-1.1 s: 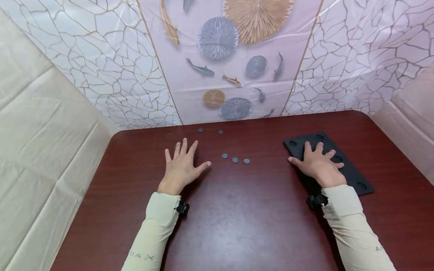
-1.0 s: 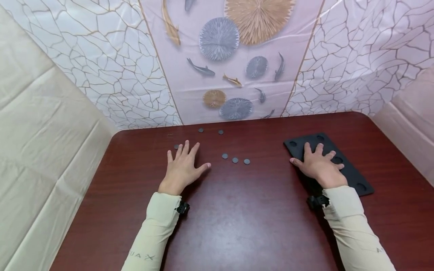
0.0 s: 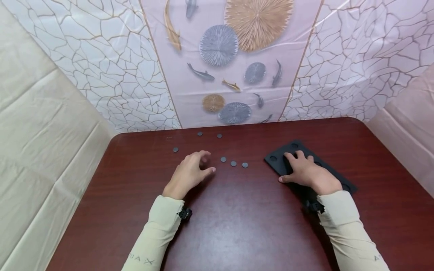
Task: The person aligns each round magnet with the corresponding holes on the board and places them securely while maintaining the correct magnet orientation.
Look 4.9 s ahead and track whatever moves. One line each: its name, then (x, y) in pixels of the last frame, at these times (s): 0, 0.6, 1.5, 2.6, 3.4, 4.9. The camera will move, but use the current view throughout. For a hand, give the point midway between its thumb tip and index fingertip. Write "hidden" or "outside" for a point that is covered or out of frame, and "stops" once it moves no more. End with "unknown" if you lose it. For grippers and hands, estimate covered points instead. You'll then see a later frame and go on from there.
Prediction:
black board with round holes: (310, 170) (298, 175) (280, 189) (268, 196) (243, 196) (227, 194)
left hand: (217, 161) (239, 174) (243, 176) (244, 184) (218, 186) (198, 178)
right hand: (286, 165) (274, 177) (260, 198) (251, 184) (271, 174) (257, 172)

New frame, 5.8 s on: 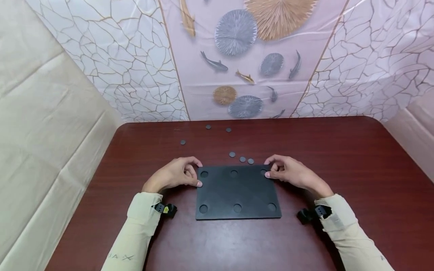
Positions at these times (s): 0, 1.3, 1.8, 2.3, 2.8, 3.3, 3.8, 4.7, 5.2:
right hand: (268, 169) (253, 159) (255, 158) (254, 160) (255, 160) (255, 157) (256, 158) (255, 157) (253, 156)

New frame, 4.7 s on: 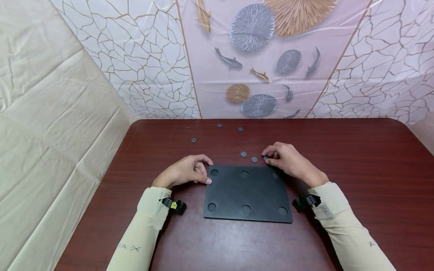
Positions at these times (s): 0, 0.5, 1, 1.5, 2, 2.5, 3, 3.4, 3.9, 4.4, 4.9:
round gray magnet: (265, 157) (265, 158) (265, 157) (266, 158) (267, 158) (266, 155) (264, 153) (260, 151) (257, 152) (246, 154) (241, 157)
right hand: (268, 158) (265, 157) (267, 159) (269, 160) (270, 159) (269, 155) (267, 153) (262, 152) (260, 153) (251, 155) (245, 158)

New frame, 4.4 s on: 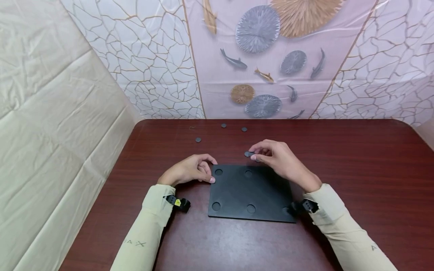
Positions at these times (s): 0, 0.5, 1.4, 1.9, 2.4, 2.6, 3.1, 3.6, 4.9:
round gray magnet: (250, 154) (245, 157) (229, 170) (220, 170) stops
right hand: (255, 155) (249, 158) (232, 170) (225, 170) (222, 172) (222, 173) (222, 171) (222, 173) (251, 154)

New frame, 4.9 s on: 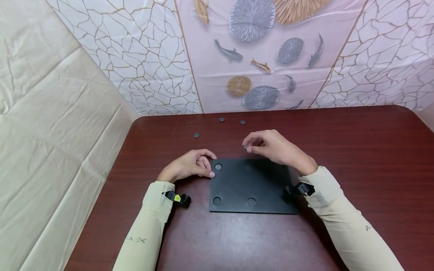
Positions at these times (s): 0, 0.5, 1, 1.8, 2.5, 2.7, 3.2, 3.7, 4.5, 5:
right hand: (250, 148) (256, 147) (258, 151) (258, 151) (254, 149) stops

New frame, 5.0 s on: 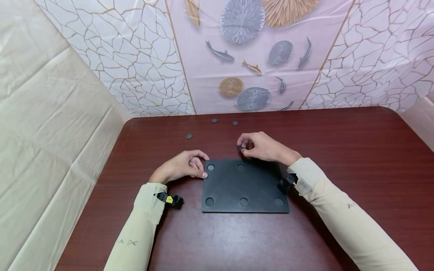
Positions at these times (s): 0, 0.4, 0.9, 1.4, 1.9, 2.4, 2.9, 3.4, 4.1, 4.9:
round gray magnet: (241, 148) (243, 149) (252, 149) (262, 148) (268, 149) (270, 157) (269, 162) (269, 165) stops
right hand: (245, 149) (246, 150) (255, 149) (264, 149) (270, 150) (271, 158) (273, 163) (273, 166) stops

